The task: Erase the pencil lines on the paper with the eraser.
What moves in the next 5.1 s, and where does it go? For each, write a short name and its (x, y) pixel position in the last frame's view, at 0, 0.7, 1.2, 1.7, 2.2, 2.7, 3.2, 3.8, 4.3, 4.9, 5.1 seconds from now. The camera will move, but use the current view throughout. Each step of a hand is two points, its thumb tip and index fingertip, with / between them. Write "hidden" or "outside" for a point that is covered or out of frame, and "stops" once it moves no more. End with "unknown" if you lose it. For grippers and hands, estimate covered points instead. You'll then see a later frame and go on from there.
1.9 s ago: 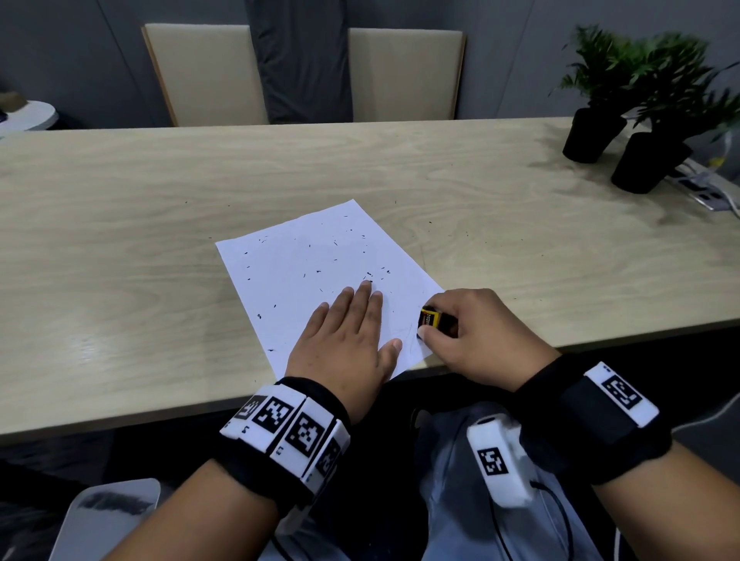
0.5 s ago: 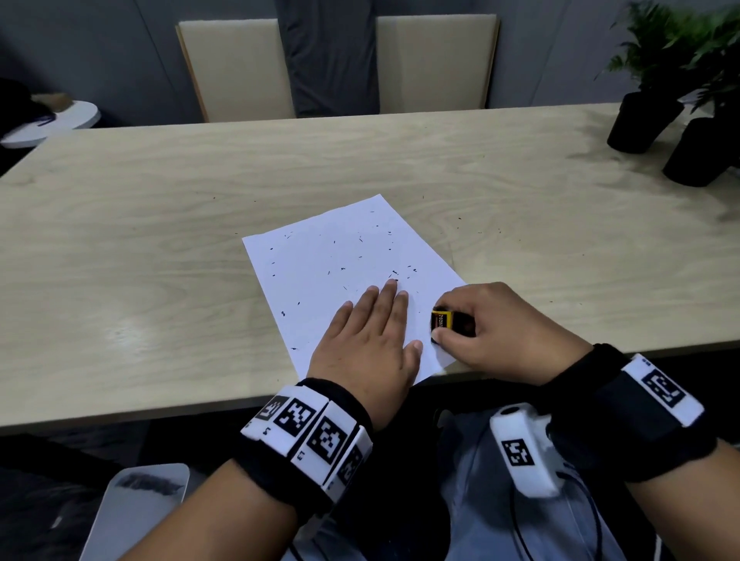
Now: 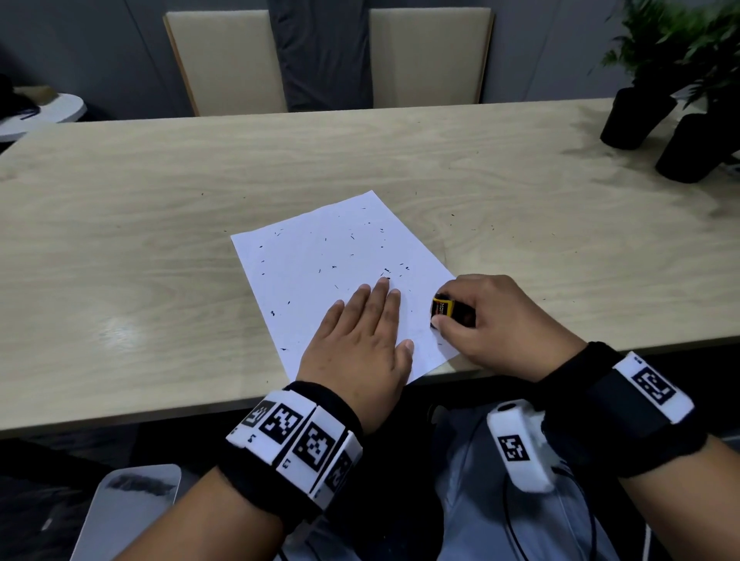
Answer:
black and yellow eraser: (450, 310) (452, 315) (442, 325) (446, 301) (446, 315) (438, 300) (431, 315) (410, 325) (429, 315) (423, 322) (439, 310)
left hand: (407, 339)/(399, 278) (406, 340)/(398, 279) (407, 339)/(399, 280) (409, 330)/(395, 279) (405, 331)/(394, 277) (387, 335)/(379, 283) stops
right hand: (435, 320)/(445, 326) (436, 323)/(445, 329) (427, 329)/(434, 333) (435, 307)/(434, 310) (429, 321)/(429, 324) (425, 309)/(423, 311) (423, 317)/(434, 325) (402, 326)/(410, 333) (418, 317)/(431, 326) (411, 328)/(424, 336) (430, 317)/(445, 325)

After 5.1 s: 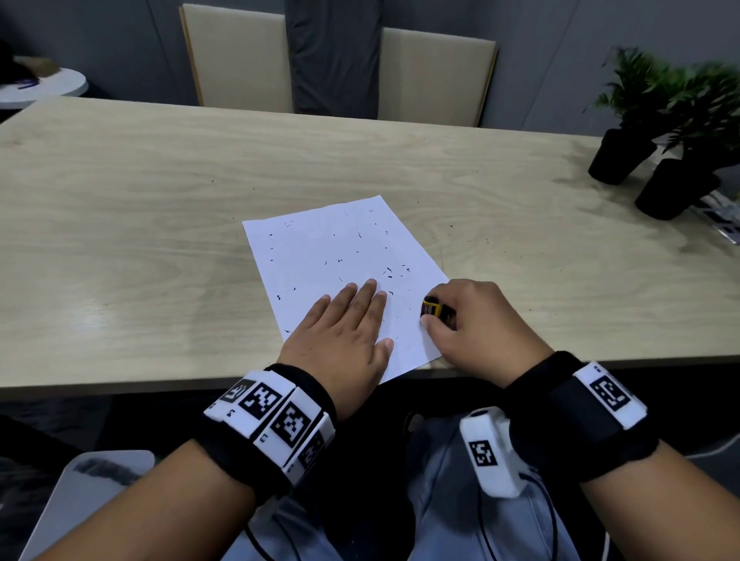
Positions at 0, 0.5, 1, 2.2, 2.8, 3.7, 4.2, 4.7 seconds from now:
black and yellow eraser: (436, 310) (438, 329) (459, 319) (443, 300) (430, 302) (443, 321) (457, 308) (438, 329)
left hand: (387, 331)/(381, 281) (387, 331)/(383, 281) (388, 331)/(384, 279) (418, 332)/(402, 279) (416, 333)/(400, 278) (390, 351)/(386, 285) stops
right hand: (427, 316)/(440, 325) (431, 329)/(443, 337) (447, 325)/(454, 332) (429, 305)/(432, 311) (416, 308)/(424, 318) (434, 323)/(441, 331) (446, 313)/(455, 321) (431, 332)/(446, 339)

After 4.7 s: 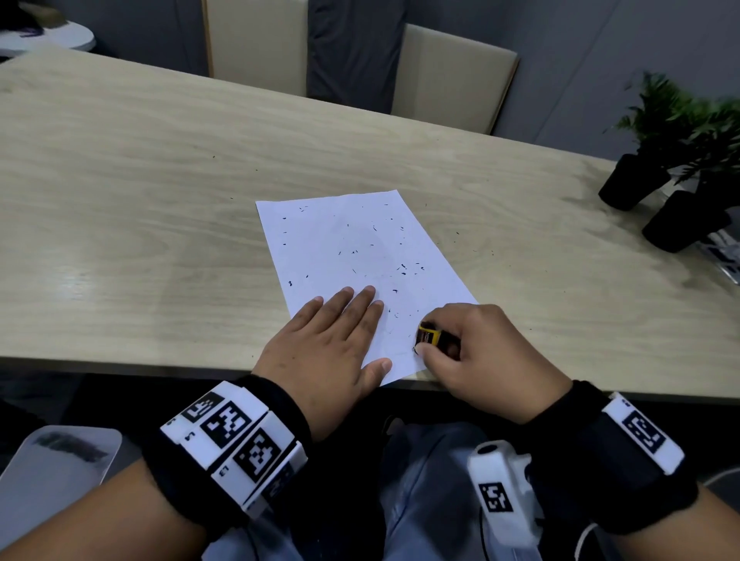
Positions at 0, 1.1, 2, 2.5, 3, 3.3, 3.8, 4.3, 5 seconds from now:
black and yellow eraser: (435, 339) (439, 335) (440, 325) (433, 333) (447, 324) (436, 329) (415, 332) (419, 324) (443, 312)
left hand: (386, 360)/(387, 287) (387, 359)/(387, 287) (385, 360)/(386, 288) (386, 360)/(387, 288) (385, 361)/(386, 288) (385, 362)/(386, 289) (385, 359)/(386, 288) (386, 360)/(386, 288) (356, 348)/(350, 270)
right hand: (428, 341)/(442, 350) (427, 340)/(437, 349) (421, 337)/(429, 346) (424, 346)/(424, 345) (435, 337)/(428, 334) (426, 339)/(420, 338) (410, 345)/(404, 344) (422, 337)/(409, 337) (430, 320)/(422, 320)

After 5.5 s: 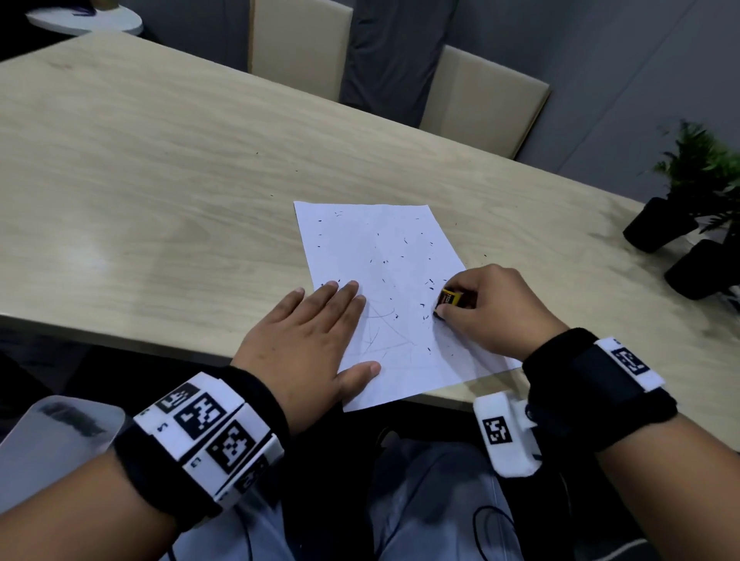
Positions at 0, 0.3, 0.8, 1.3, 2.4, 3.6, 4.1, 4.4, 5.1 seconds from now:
black and yellow eraser: (454, 300) (446, 296) (432, 277) (409, 280) (407, 294) (393, 273) (386, 282) (380, 282) (387, 287)
left hand: (376, 361)/(368, 282) (374, 363)/(368, 283) (374, 363)/(368, 282) (376, 364)/(361, 277) (380, 364)/(353, 281) (374, 345)/(350, 275) stops
right hand: (440, 305)/(439, 308) (439, 303)/(441, 307) (423, 285)/(424, 288) (403, 284)/(407, 288) (395, 302)/(404, 306) (383, 280)/(390, 285) (384, 290)/(386, 293) (373, 291)/(367, 292) (381, 300)/(371, 302)

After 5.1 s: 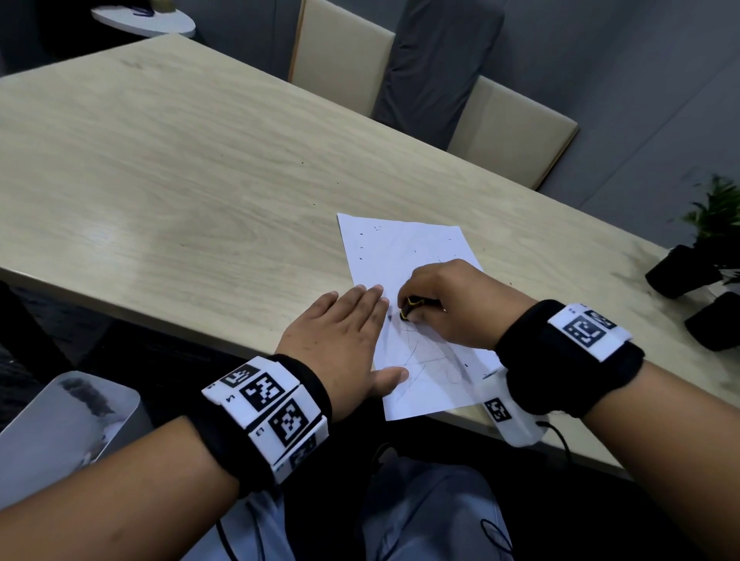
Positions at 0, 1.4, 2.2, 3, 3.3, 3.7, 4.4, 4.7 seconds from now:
black and yellow eraser: (419, 304) (426, 317) (423, 302) (427, 303) (438, 318) (440, 326) (464, 354) (462, 351)
right hand: (412, 316)/(402, 317) (418, 319)/(406, 323) (416, 313)/(405, 313) (422, 318)/(410, 317) (433, 328)/(420, 328) (436, 338)/(424, 337) (465, 362)/(448, 366) (467, 364)/(450, 367)

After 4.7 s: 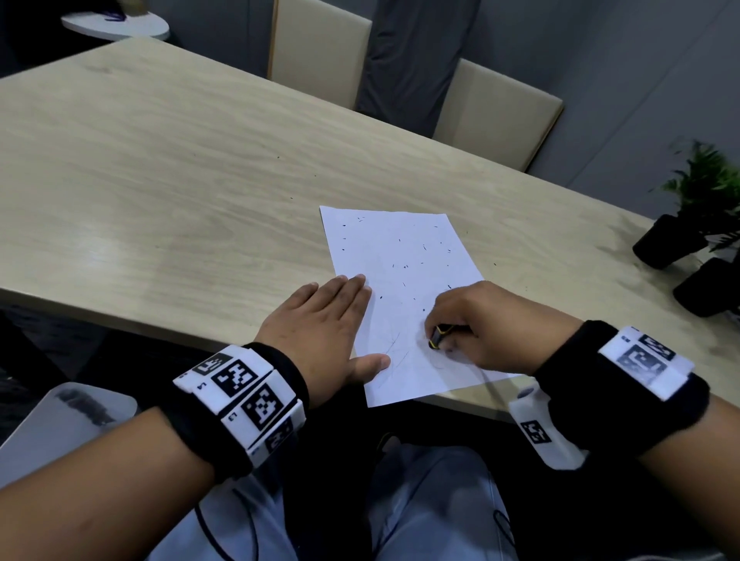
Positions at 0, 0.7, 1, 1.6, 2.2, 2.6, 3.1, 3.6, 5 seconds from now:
black and yellow eraser: (444, 333) (436, 331) (440, 340) (438, 357) (474, 351) (490, 352) (478, 338) (444, 323) (427, 312)
right hand: (449, 346)/(433, 350) (441, 344)/(422, 344) (449, 351)/(429, 353) (447, 367)/(429, 370) (470, 362)/(462, 363) (477, 359)/(480, 366) (463, 343)/(470, 351) (430, 321)/(452, 341) (414, 314)/(431, 325)

